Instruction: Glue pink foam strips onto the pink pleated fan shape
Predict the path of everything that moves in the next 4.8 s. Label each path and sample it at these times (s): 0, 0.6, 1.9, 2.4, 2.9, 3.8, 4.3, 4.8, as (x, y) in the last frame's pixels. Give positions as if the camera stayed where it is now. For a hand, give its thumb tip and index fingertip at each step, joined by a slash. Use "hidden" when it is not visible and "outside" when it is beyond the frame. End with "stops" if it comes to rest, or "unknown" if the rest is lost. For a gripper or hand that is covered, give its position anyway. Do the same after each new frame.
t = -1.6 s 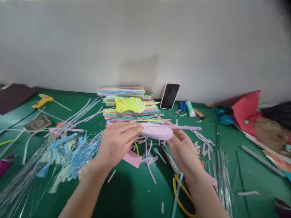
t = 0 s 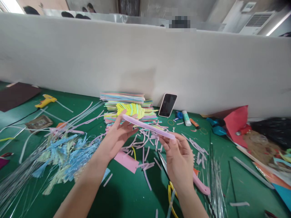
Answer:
pink pleated fan with handle: (148, 127) (138, 138) (128, 157) (129, 157) (131, 153) (136, 158) (131, 153) (138, 161)
pink hot glue gun: (199, 183) (199, 183) (199, 183) (188, 165) (222, 169) (181, 175) (185, 180) (190, 186)
left hand: (133, 126)/(128, 109) (124, 142)/(127, 123) (127, 141)/(127, 138) (127, 147)/(121, 138) (127, 145)/(123, 138) (130, 148)/(125, 140) (124, 144)/(117, 137) (134, 151)/(125, 139)
right hand: (172, 139)/(171, 136) (163, 138)/(162, 144) (172, 169)/(172, 170) (192, 175)/(191, 167) (212, 168)/(205, 164) (169, 174)/(169, 185) unknown

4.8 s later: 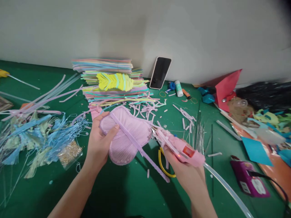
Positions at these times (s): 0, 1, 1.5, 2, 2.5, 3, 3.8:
pink hot glue gun: (180, 148) (174, 144) (173, 146) (173, 148) stops

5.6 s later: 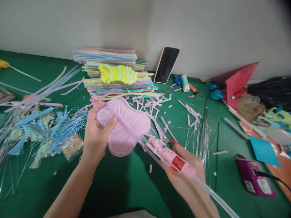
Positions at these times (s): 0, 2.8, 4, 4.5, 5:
pink hot glue gun: (171, 157) (174, 160) (173, 165) hidden hidden
right hand: (165, 157)/(179, 165) (167, 156)/(179, 167) (163, 159)/(178, 171) unknown

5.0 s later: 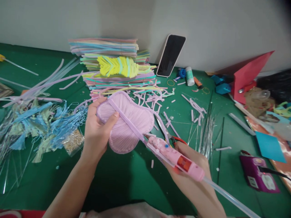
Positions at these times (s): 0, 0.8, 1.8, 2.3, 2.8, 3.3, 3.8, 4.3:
pink pleated fan with handle: (126, 121) (126, 122) (125, 121) (120, 122) (129, 138) (128, 160) (133, 156) (136, 154)
pink hot glue gun: hidden (183, 155) (186, 129) (186, 121) (188, 129) stops
left hand: (119, 112)/(106, 98) (119, 113)/(107, 99) (118, 112)/(106, 99) (110, 110)/(97, 98) (114, 131)/(96, 122) (114, 149)/(114, 128) (138, 136)/(139, 130) (136, 134)/(136, 128)

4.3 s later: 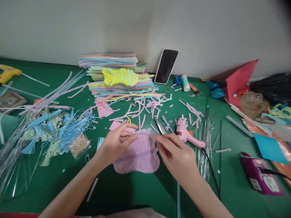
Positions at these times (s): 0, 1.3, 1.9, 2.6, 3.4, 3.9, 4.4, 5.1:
pink pleated fan with handle: (137, 154) (139, 159) (139, 159) (138, 161) (133, 159) stops
left hand: (138, 136)/(137, 131) (144, 145)/(144, 145) (142, 144)/(143, 146) (147, 143)/(148, 147) (134, 138)/(135, 144) (134, 138)/(135, 144) (134, 138)/(136, 143) (140, 139)/(136, 143)
right hand: (161, 142)/(152, 137) (158, 157)/(153, 145) (159, 156)/(153, 144) (155, 157)/(148, 146) (155, 159)/(150, 147) (152, 159)/(147, 146) stops

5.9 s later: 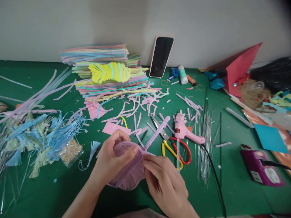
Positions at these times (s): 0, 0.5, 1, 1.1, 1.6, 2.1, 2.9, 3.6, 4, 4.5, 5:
pink pleated fan with handle: (128, 167) (129, 169) (130, 169) (130, 169) (131, 169) (131, 169) (135, 169) (139, 149) (141, 157) (141, 152) (146, 159)
left hand: (135, 145)/(128, 147) (137, 148)/(129, 146) (140, 148)/(130, 142) (140, 146)/(135, 141) (130, 135)/(132, 138) (125, 134)/(132, 136) (122, 135)/(121, 142) (142, 133)/(146, 125) (142, 137)/(148, 133) (142, 135)/(144, 136) (149, 141)/(150, 134)
right hand: (149, 170)/(142, 164) (157, 166)/(144, 162) (154, 159)/(146, 152) (154, 158)/(145, 150) (151, 158)/(143, 150) (147, 156)/(143, 151) (146, 160)/(146, 158) (164, 138)/(166, 128) (170, 135)/(151, 133) (169, 137)/(157, 139) (177, 137)/(161, 142)

